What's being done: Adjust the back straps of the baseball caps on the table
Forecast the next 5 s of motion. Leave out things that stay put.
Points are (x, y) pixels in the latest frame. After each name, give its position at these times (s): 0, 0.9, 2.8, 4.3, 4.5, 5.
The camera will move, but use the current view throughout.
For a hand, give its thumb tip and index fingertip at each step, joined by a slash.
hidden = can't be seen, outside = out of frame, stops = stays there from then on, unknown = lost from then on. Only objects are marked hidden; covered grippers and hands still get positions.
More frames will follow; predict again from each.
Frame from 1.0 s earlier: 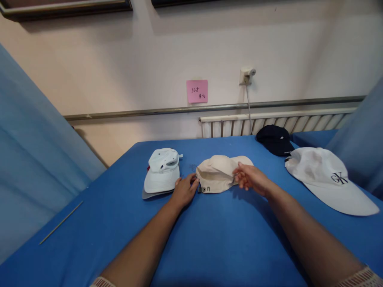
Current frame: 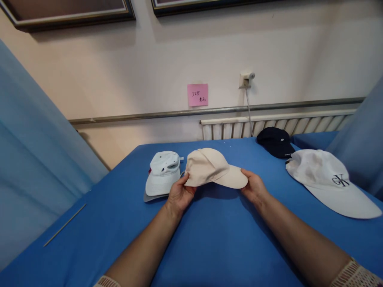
beige baseball cap: (214, 168) (186, 141) (164, 169) stops
white CK baseball cap: (328, 179) (328, 179) (333, 172) (236, 177) (237, 174) (237, 174)
left hand: (189, 174)/(191, 167) (180, 164)/(179, 163) (196, 196)/(200, 195) (221, 202)/(224, 194) (226, 199)/(227, 192) (216, 188)/(218, 185)
right hand: (240, 170)/(236, 168) (212, 194)/(211, 190) (348, 193)/(356, 195) (217, 182)/(217, 182) (227, 175)/(225, 179) (222, 182)/(223, 182)

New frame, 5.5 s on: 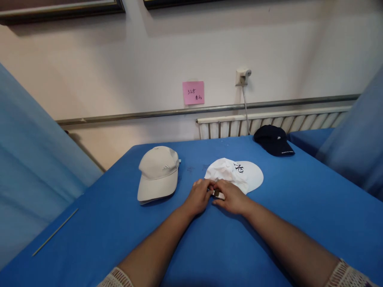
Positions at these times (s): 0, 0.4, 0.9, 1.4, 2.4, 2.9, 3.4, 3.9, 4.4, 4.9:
white CK baseball cap: (233, 175) (231, 175) (230, 175) (226, 180) (220, 162) (157, 149) (154, 163) stops
dark navy baseball cap: (273, 140) (273, 140) (273, 140) (273, 140) (273, 140) (273, 140) (273, 140) (273, 140) (268, 142) (227, 176)
left hand: (212, 192)/(216, 188) (206, 186)/(210, 184) (199, 180)/(201, 180) (187, 180)/(192, 173) (216, 184)/(216, 183) (149, 173)/(146, 176) (136, 185)/(131, 188) (197, 189)/(200, 182) (207, 189)/(212, 186) (201, 178)/(205, 175)
right hand: (214, 201)/(213, 191) (215, 195)/(216, 192) (216, 194)/(217, 193) (232, 175)/(231, 171) (225, 179)/(224, 174) (213, 192)/(214, 192) (217, 187)/(217, 186) (276, 154)/(280, 149) (283, 152)/(285, 152) (256, 168)/(255, 166)

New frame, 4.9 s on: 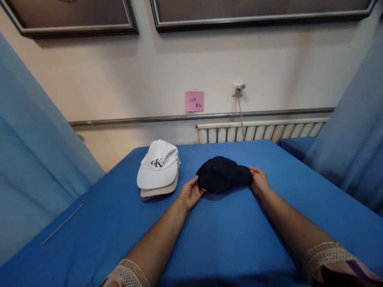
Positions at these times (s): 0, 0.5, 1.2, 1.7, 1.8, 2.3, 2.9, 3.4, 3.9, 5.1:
dark navy baseball cap: (223, 175) (223, 173) (225, 171) (224, 171) (224, 171) (224, 173) (224, 172) (220, 176) (220, 180) (209, 163)
left hand: (200, 177)/(203, 174) (202, 184)/(201, 179) (217, 193)/(218, 191) (210, 186)/(209, 186) (211, 188)/(211, 185) (214, 188)/(211, 189) (210, 193)/(211, 192) (191, 177)/(189, 175) (198, 183)/(191, 178) (210, 182)/(209, 181)
right hand: (249, 169)/(248, 167) (212, 196)/(206, 184) (218, 193)/(210, 180) (215, 191)/(212, 190) (216, 190)/(213, 190) (215, 193)/(212, 188) (212, 193)/(211, 187) (214, 196)/(211, 189) (243, 166)/(243, 170) (218, 182)/(219, 178)

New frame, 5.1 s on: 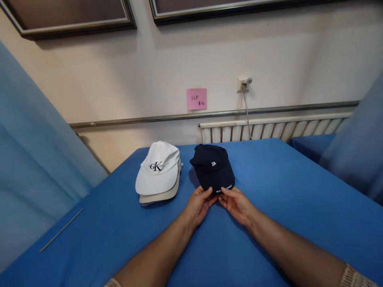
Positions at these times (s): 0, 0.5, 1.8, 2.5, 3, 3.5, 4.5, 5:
dark navy baseball cap: (212, 167) (185, 137) (157, 165) stops
left hand: (214, 188)/(213, 186) (181, 156)/(179, 154) (151, 198)/(150, 205) (215, 161)/(215, 168) (191, 142)/(196, 161) (193, 143)/(198, 161) (187, 186)/(185, 183) (147, 189)/(131, 188)
right hand: (223, 188)/(224, 183) (233, 182)/(230, 179) (223, 187)/(223, 185) (257, 157)/(246, 168) (267, 133)/(256, 153) (261, 138)/(252, 156) (226, 204)/(216, 203) (226, 201)/(219, 203)

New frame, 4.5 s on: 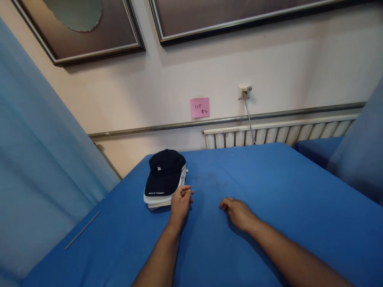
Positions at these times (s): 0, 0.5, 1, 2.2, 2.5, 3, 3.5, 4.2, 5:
dark navy baseball cap: (164, 171) (164, 171) (164, 171) (227, 198) (224, 178) (225, 174) (219, 178) (220, 177) (217, 176)
left hand: (192, 190)/(190, 188) (156, 193)/(142, 191) (152, 196)/(136, 196) (204, 172)/(204, 174) (204, 164)/(212, 165) (212, 169)/(212, 168) (201, 174)/(195, 168) (223, 211)/(229, 206) (221, 198)/(225, 197)
right hand: (230, 209)/(220, 208) (229, 205)/(223, 208) (228, 203)/(224, 203) (262, 169)/(258, 171) (240, 177)/(238, 178) (243, 176)/(246, 167) (237, 186)/(238, 181) (236, 208)/(234, 201) (229, 194)/(228, 191)

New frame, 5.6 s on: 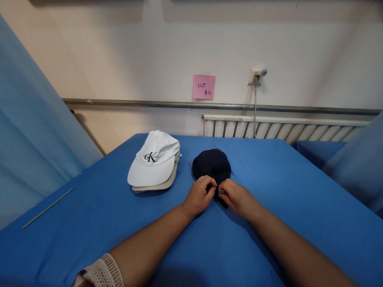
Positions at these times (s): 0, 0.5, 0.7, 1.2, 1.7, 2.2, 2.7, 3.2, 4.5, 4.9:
left hand: (213, 188)/(217, 188) (208, 189)/(215, 188) (221, 211)/(227, 202) (215, 216)/(221, 209) (213, 196)/(213, 198) (201, 171)/(200, 171) (217, 186)/(217, 187) (216, 186)/(215, 189) (213, 191)/(217, 186) (215, 192)/(218, 186)
right hand: (223, 195)/(219, 194) (231, 182)/(229, 179) (231, 182)/(229, 179) (231, 181)/(231, 178) (230, 181)/(230, 179) (228, 185)/(226, 181) (225, 189)/(221, 185) (225, 191)/(221, 186) (224, 190)/(221, 185) (221, 192)/(220, 184)

